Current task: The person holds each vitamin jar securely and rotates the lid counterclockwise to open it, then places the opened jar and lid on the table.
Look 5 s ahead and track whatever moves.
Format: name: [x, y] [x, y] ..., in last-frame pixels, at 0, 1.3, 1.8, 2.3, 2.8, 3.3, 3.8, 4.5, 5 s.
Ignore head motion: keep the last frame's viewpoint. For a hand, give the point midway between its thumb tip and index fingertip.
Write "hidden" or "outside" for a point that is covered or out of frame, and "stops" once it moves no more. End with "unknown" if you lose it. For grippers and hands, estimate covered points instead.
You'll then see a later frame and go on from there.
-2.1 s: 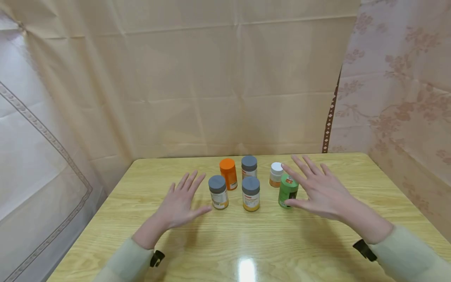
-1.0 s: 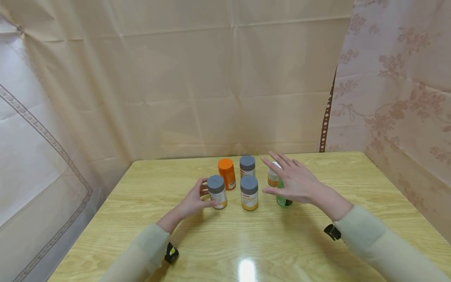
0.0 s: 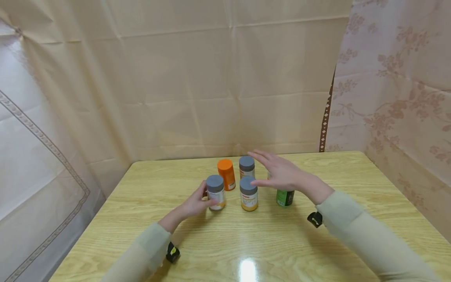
gray vitamin jar with white and yellow label: [217, 200] [200, 191] [200, 192] stops
left hand: [218, 189] [208, 190] [208, 191] [209, 192] stops
right hand: [250, 168] [219, 178] [217, 184] [216, 184] [217, 185] [217, 187] [215, 182] stops

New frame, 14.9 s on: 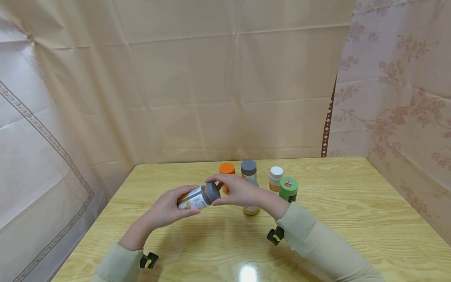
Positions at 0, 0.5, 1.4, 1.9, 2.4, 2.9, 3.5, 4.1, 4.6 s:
gray vitamin jar with white and yellow label: [192, 199] [193, 199] [193, 200] [192, 199] [189, 198] [186, 197] [172, 192] stops
gray lid with orange rim: [212, 192] [212, 193] [213, 192] [212, 193] [213, 188] [213, 188] [208, 189] [196, 197] [187, 203]
left hand: [202, 199] [202, 200] [203, 201] [201, 201] [198, 198] [192, 200] [177, 193] [175, 189] [174, 187]
right hand: [211, 193] [209, 193] [209, 195] [210, 195] [211, 191] [211, 190] [206, 191] [194, 198] [186, 204]

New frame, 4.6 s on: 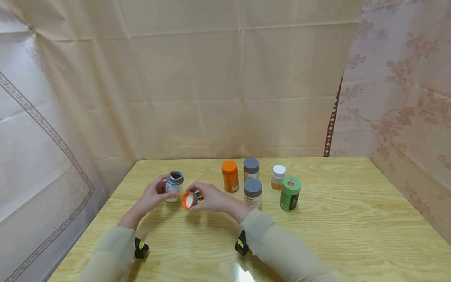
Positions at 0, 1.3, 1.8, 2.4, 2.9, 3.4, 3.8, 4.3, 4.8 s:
gray lid with orange rim: [190, 201] [185, 220] stops
left hand: [176, 184] [177, 186] [176, 188] [164, 190] [158, 179] [171, 171] [187, 169] [205, 170] [218, 171]
right hand: [188, 201] [186, 220] [188, 218] [203, 208] [214, 201] [234, 187] [246, 180] [267, 180] [281, 187]

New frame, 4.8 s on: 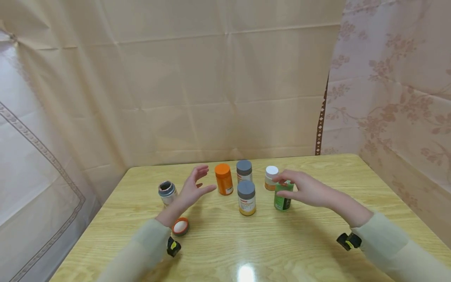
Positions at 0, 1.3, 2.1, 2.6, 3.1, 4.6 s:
orange vitamin jar: [225, 184] [225, 183] [217, 181] [212, 179] [216, 182] [222, 186]
orange lid: [223, 169] [222, 169] [219, 165] [216, 162] [227, 168] [240, 179]
left hand: [212, 175] [225, 177] [220, 173] [216, 171] [222, 176] [232, 185]
right hand: [275, 188] [298, 196] [283, 181] [274, 169] [259, 167] [239, 179]

